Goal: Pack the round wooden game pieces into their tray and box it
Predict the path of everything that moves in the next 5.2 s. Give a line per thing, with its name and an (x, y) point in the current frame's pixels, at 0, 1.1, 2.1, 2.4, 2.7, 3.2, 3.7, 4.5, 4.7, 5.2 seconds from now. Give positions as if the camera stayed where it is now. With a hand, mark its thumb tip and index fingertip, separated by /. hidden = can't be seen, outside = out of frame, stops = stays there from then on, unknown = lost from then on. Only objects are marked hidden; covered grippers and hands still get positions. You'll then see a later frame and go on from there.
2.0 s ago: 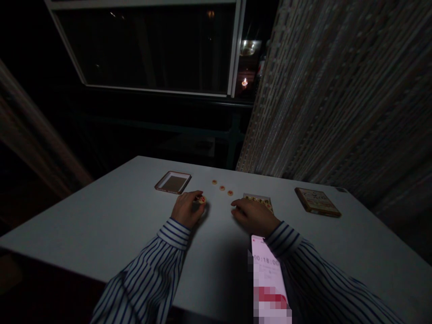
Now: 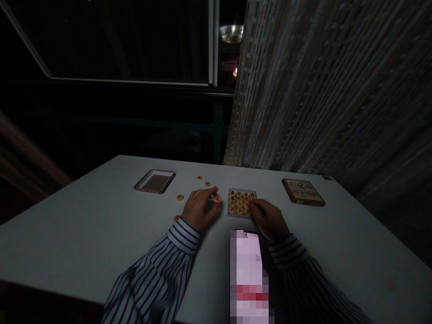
round wooden game piece with red character: (215, 198) (236, 197) (243, 208) (243, 208) (243, 210) stops
left hand: (217, 202)/(217, 192) (237, 202)/(236, 191) (243, 212)/(241, 203) (244, 213)/(242, 204) (238, 208)/(239, 203) (242, 209)/(241, 207) (240, 205)/(238, 203) (242, 210)/(239, 211) (241, 209)/(239, 211) (240, 207)/(238, 211)
right hand: (252, 205)/(248, 203) (255, 205)/(251, 203) (246, 210)/(246, 208) (246, 211)/(246, 208) stops

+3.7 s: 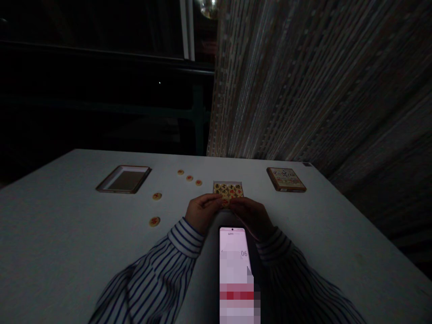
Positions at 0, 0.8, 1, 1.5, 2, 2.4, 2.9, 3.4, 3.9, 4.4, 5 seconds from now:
round wooden game piece with red character: (226, 203) (226, 205) (227, 206) (226, 207) (226, 206) (226, 206) (227, 206) (233, 200) (236, 184) (227, 186) (226, 187)
left hand: (224, 200)/(223, 197) (227, 205)/(223, 206) (226, 204)/(224, 206) (225, 202)/(223, 206) (225, 202)/(225, 201) (225, 202)/(225, 202) (225, 203)/(224, 203) (215, 196)/(215, 196) (210, 197)/(211, 195) stops
right hand: (231, 207)/(229, 204) (230, 210)/(226, 206) (231, 209)/(226, 206) (232, 208)/(228, 204) (231, 209)/(225, 204) (230, 209)/(224, 204) (228, 212)/(224, 203) (234, 205)/(232, 196) (236, 189)/(235, 181) (228, 189)/(226, 184) (227, 190)/(223, 187)

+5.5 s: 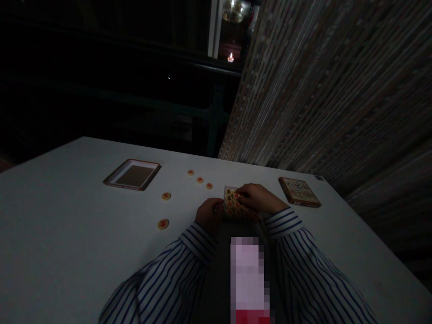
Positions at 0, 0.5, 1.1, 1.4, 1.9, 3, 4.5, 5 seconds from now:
right hand: (239, 198)/(235, 195) (240, 197)/(234, 193) (240, 198)/(237, 198) (240, 198)/(237, 198) (240, 198)/(236, 198) (247, 199)/(242, 198) (240, 215)/(235, 212) (244, 208)/(237, 207)

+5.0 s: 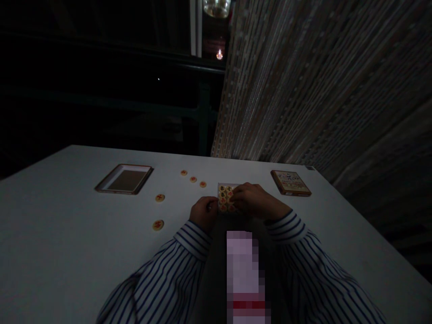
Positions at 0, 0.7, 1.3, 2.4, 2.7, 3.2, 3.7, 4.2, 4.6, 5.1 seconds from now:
left hand: (215, 203)/(218, 200) (215, 203)/(218, 200) (219, 206)/(222, 201) (219, 206)/(223, 201) (219, 206)/(223, 201) (219, 206)/(222, 201) (219, 207)/(222, 201) (219, 206)/(222, 201) (217, 205)/(220, 200) (207, 189)/(206, 184)
right hand: (237, 202)/(231, 202) (235, 204)/(230, 202) (256, 198)/(254, 192) (251, 203)/(243, 197) (251, 203)/(245, 197) (251, 203)/(245, 198) (251, 204)/(246, 197) (251, 204)/(246, 197) (252, 203)/(249, 196) (256, 200)/(250, 194)

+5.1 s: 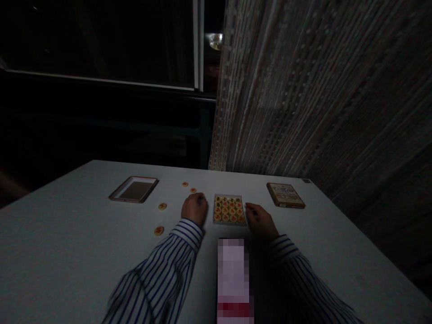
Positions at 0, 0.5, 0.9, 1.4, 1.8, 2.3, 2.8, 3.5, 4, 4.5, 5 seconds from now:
round wooden game piece with red character: (201, 195) (202, 195) (202, 196) (202, 195) (204, 196) (212, 194) (216, 195) (216, 193) (216, 196) stops
left hand: (204, 200)/(204, 195) (203, 199)/(203, 194) (205, 199)/(203, 195) (204, 199)/(203, 193) (204, 197)/(204, 192) (213, 197)/(211, 190) (217, 200)/(215, 193) (215, 196)/(213, 194) stops
right hand: (249, 210)/(244, 204) (240, 198)/(237, 194) (228, 179)/(225, 175) (226, 185)/(223, 182) (225, 185)/(222, 181) (222, 188)/(218, 189) (219, 193)/(217, 194) (218, 194)/(213, 191) (218, 196)/(216, 196) (215, 197)/(212, 195) (216, 199)/(213, 196)

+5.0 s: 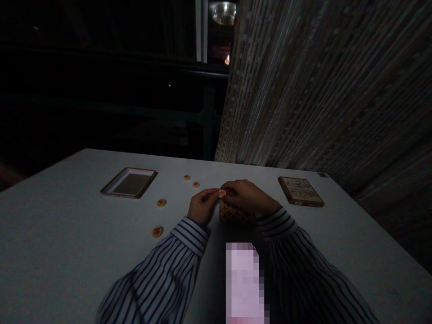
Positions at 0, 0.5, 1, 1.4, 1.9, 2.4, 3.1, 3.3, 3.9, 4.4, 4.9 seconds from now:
round wooden game piece with red character: (222, 193) (227, 195) (227, 196) (227, 197) (227, 197) (227, 198) (226, 198) (227, 198) (226, 201) stops
right hand: (223, 196)/(219, 193) (227, 198)/(225, 194) (227, 201)/(224, 195) (228, 200)/(224, 196) (229, 200)/(225, 198) (229, 201)/(226, 200) (228, 200)/(226, 199) (228, 201)/(226, 199) (231, 204)/(223, 201) (231, 208)/(221, 205) (230, 207)/(222, 205)

